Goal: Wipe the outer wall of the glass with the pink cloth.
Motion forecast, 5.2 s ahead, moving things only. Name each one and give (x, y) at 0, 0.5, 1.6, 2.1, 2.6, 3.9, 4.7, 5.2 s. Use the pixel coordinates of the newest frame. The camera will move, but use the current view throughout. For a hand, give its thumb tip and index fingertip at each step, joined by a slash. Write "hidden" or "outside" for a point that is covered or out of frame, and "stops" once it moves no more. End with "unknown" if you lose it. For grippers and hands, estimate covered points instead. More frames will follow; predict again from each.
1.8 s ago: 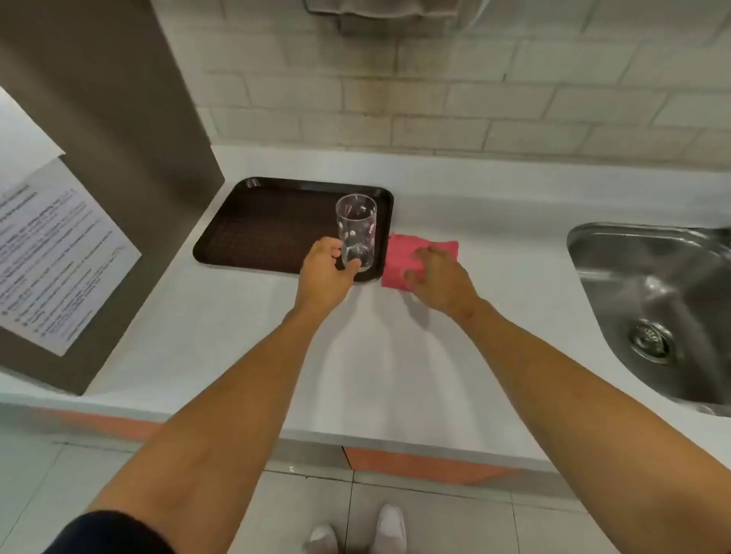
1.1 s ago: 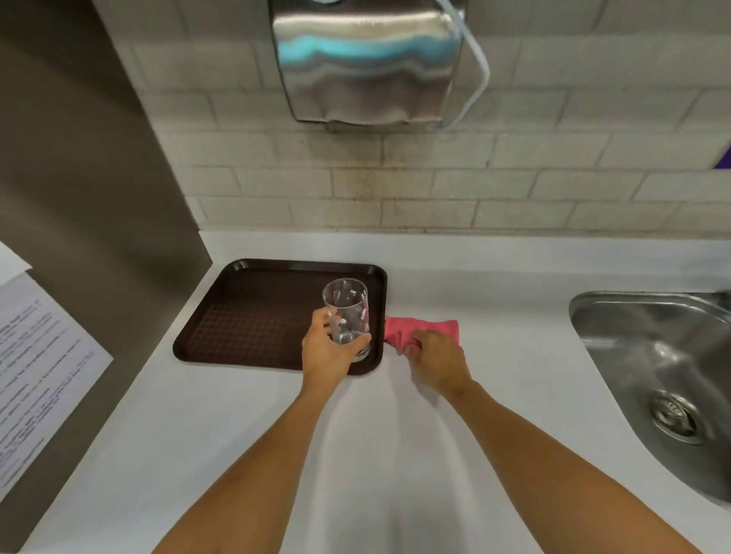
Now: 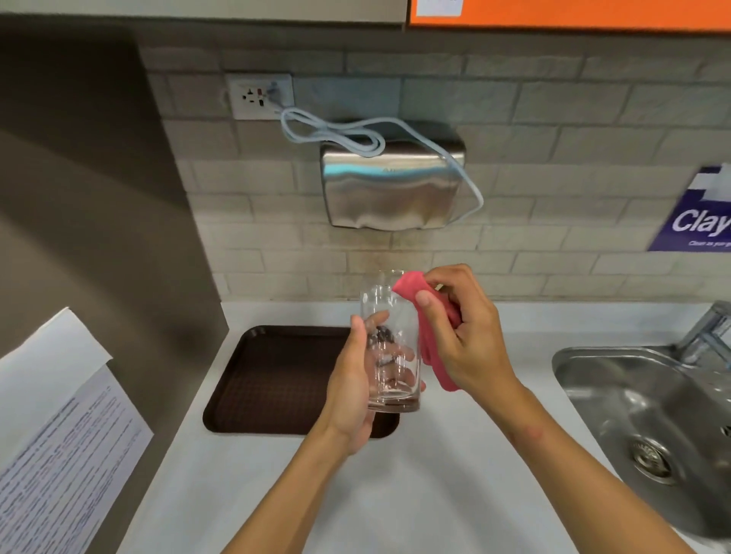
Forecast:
clear drinking glass: (391, 343) (402, 302) (402, 277) (405, 275) (406, 287) (415, 298) (403, 288) (402, 286)
pink cloth: (432, 323) (435, 249) (434, 229) (432, 228) (422, 232) (417, 232) (444, 208) (444, 222)
left hand: (361, 319)/(397, 317) (378, 280)/(409, 278) (349, 255)/(391, 242) (347, 251)/(394, 238) (351, 263)/(401, 247) (374, 271)/(399, 245) (372, 266)/(393, 243) (370, 260)/(391, 243)
right hand: (425, 289)/(419, 282) (436, 236)/(426, 228) (420, 219)/(420, 205) (419, 217)/(419, 201) (414, 219)/(413, 211) (411, 211)/(409, 211) (442, 192)/(435, 180) (432, 209)/(426, 198)

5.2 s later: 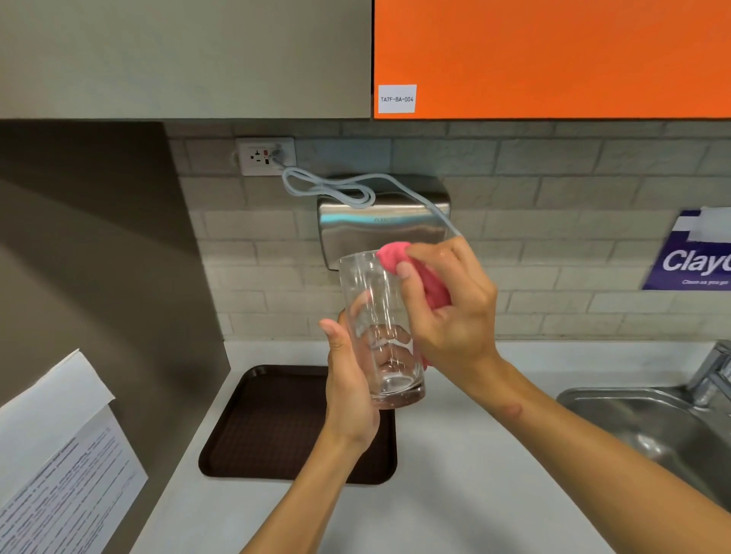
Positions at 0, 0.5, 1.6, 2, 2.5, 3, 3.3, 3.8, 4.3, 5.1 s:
clear drinking glass: (383, 330) (381, 330) (376, 326) (386, 304) (395, 308) (382, 297) (376, 295) (378, 299) (372, 296) (386, 299)
pink cloth: (418, 272) (420, 260) (405, 258) (436, 249) (405, 258) (398, 254) (382, 348) (379, 346) (376, 343) (397, 269)
left hand: (346, 309)/(374, 289) (397, 321)/(367, 283) (396, 318)/(357, 279) (366, 277)/(414, 277) (369, 284)/(408, 283) (351, 270)/(406, 276) (349, 270)/(399, 273) (346, 277)/(399, 278) (335, 272)/(387, 266) (364, 270)/(390, 264)
right hand: (407, 260)/(401, 251) (406, 246)/(404, 238) (378, 252)/(393, 251) (419, 223)/(417, 218) (431, 262)/(414, 240) (403, 279)/(390, 230) (384, 374)/(368, 340) (376, 343)/(363, 332) (375, 335)/(356, 327) (391, 269)/(382, 251)

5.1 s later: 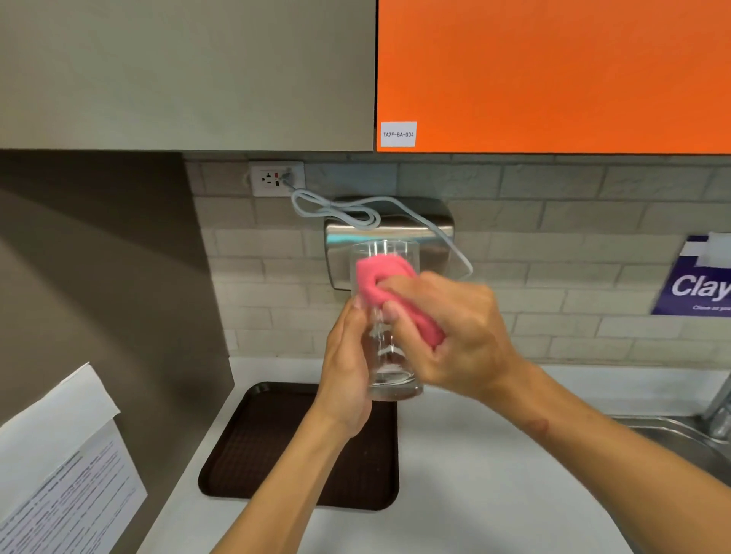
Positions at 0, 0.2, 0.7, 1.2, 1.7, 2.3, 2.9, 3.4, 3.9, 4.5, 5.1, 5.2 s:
clear drinking glass: (387, 321) (394, 329) (387, 327) (378, 321) (386, 331) (385, 324) (384, 300) (379, 308) (373, 314) (372, 313) (379, 315) (373, 302)
pink cloth: (397, 292) (404, 269) (412, 254) (381, 273) (366, 291) (407, 255) (390, 269) (392, 247) (370, 328) (391, 256) (414, 233) (399, 248)
left hand: (366, 292)/(392, 286) (377, 294)/(393, 279) (368, 300)/(383, 276) (364, 294)/(373, 266) (374, 313)/(383, 285) (369, 293)/(423, 297) (356, 274)/(406, 273) (344, 270)/(391, 276) (341, 271)/(383, 270) (345, 268)/(395, 273) (346, 265)/(390, 260) (333, 258)/(381, 251)
right hand: (392, 292)/(384, 275) (401, 267)/(390, 250) (411, 248)/(404, 221) (382, 271)/(375, 256) (355, 292)/(352, 276) (411, 257)/(402, 238) (389, 269)/(383, 257) (395, 247)/(387, 229) (366, 322)/(357, 311) (398, 251)/(389, 239) (412, 224)/(411, 203) (398, 258)/(396, 233)

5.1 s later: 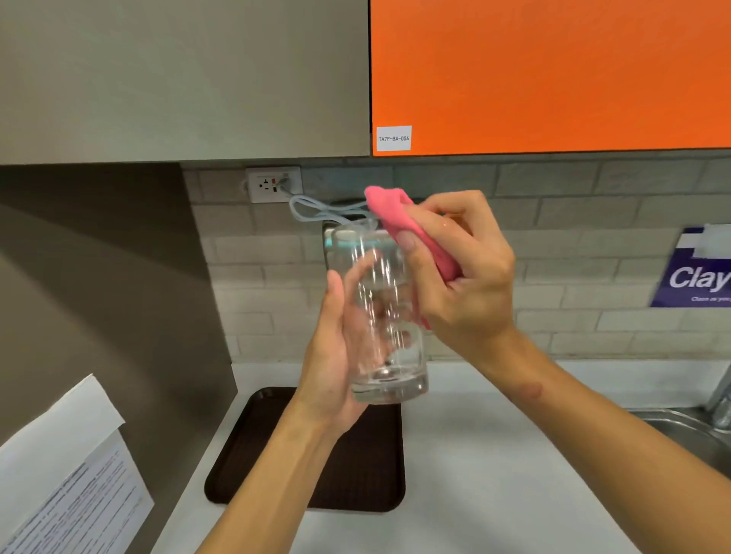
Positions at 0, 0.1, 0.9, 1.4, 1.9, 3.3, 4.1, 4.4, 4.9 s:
clear drinking glass: (380, 316) (374, 304) (354, 319) (364, 319) (374, 309) (370, 299) (373, 301) (361, 287) (362, 287)
pink cloth: (412, 234) (398, 250) (381, 253) (387, 244) (392, 246) (383, 270) (391, 250) (391, 316) (379, 296)
left hand: (347, 268)/(390, 262) (334, 262)/(381, 253) (347, 277)/(376, 262) (354, 273)/(386, 260) (368, 262)/(388, 258) (339, 252)/(373, 252) (364, 257)/(388, 261) (352, 241)/(371, 243) (358, 245)/(371, 241)
right hand: (410, 226)/(409, 205) (398, 259)/(395, 236) (382, 271)/(377, 225) (390, 249)/(381, 208) (396, 260)/(391, 222) (391, 287)/(390, 245) (397, 262)/(392, 220) (402, 327)/(401, 284) (391, 319)/(390, 276)

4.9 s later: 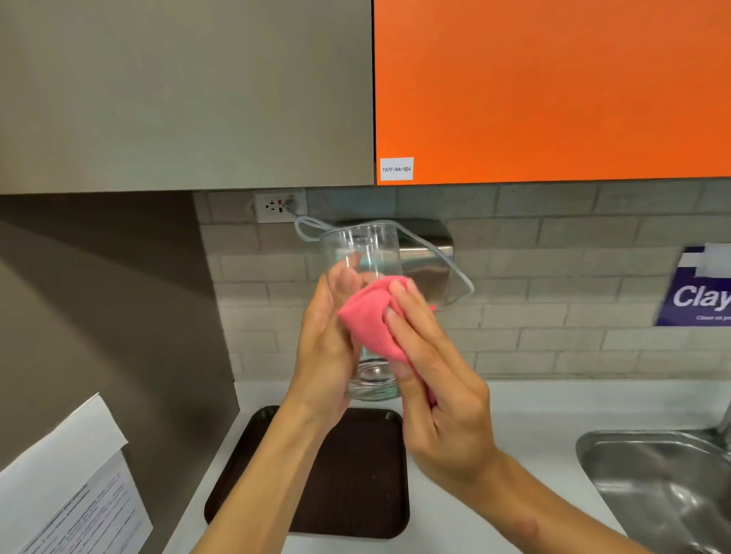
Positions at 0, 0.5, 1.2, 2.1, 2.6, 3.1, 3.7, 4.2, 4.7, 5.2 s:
clear drinking glass: (367, 311) (365, 318) (368, 318) (387, 360) (384, 360) (381, 363) (396, 355) (390, 353) (379, 344) (385, 339)
pink cloth: (383, 320) (382, 301) (387, 289) (411, 321) (395, 335) (398, 371) (415, 316) (409, 309) (410, 322) (413, 310)
left hand: (363, 271)/(375, 265) (319, 270)/(370, 260) (320, 271)/(380, 256) (345, 322)/(391, 320) (368, 317)/(399, 312) (358, 321)/(396, 325) (404, 314)/(401, 310) (378, 310)/(403, 308) (364, 301)/(381, 297) (386, 301)/(373, 284)
right hand: (395, 342)/(393, 300) (400, 321)/(393, 280) (410, 302)/(402, 262) (408, 337)/(411, 299) (389, 337)/(385, 292) (399, 378)/(401, 326) (418, 309)/(417, 266) (406, 305)/(393, 261) (407, 307)/(396, 262) (409, 312)/(412, 260)

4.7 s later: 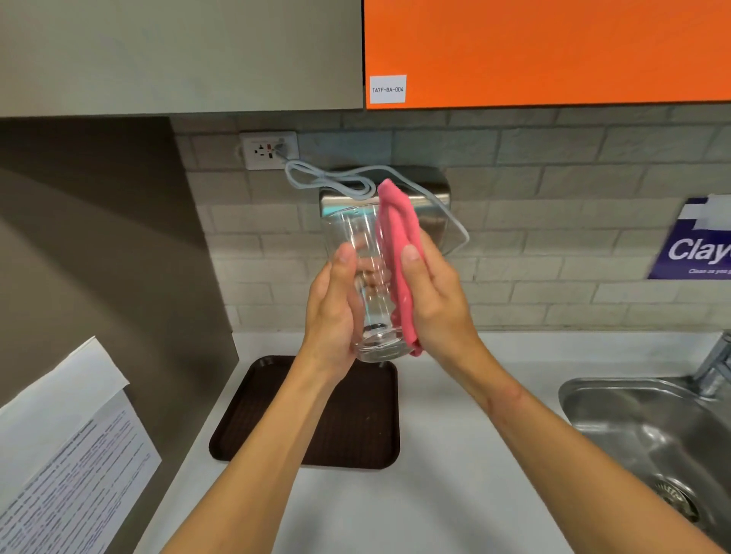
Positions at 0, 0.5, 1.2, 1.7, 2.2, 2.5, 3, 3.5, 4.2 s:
clear drinking glass: (370, 284) (376, 280) (376, 285) (373, 277) (369, 236) (387, 268) (389, 280) (378, 265) (381, 285)
pink cloth: (401, 262) (404, 249) (408, 272) (400, 232) (417, 259) (428, 245) (420, 261) (405, 346) (418, 250)
left hand: (354, 239)/(373, 239) (376, 239)/(365, 226) (390, 246)/(353, 222) (419, 261)/(377, 216) (360, 197)/(383, 197) (409, 222)/(390, 214) (393, 248)/(405, 228) (379, 231)/(367, 216) (381, 252)/(363, 232)
right hand: (398, 246)/(387, 200) (400, 250)/(404, 197) (418, 244)/(394, 231) (429, 248)/(382, 217) (412, 264)/(417, 200) (437, 220)/(422, 181) (423, 241)/(392, 219) (423, 287)/(373, 288) (416, 246)/(401, 232)

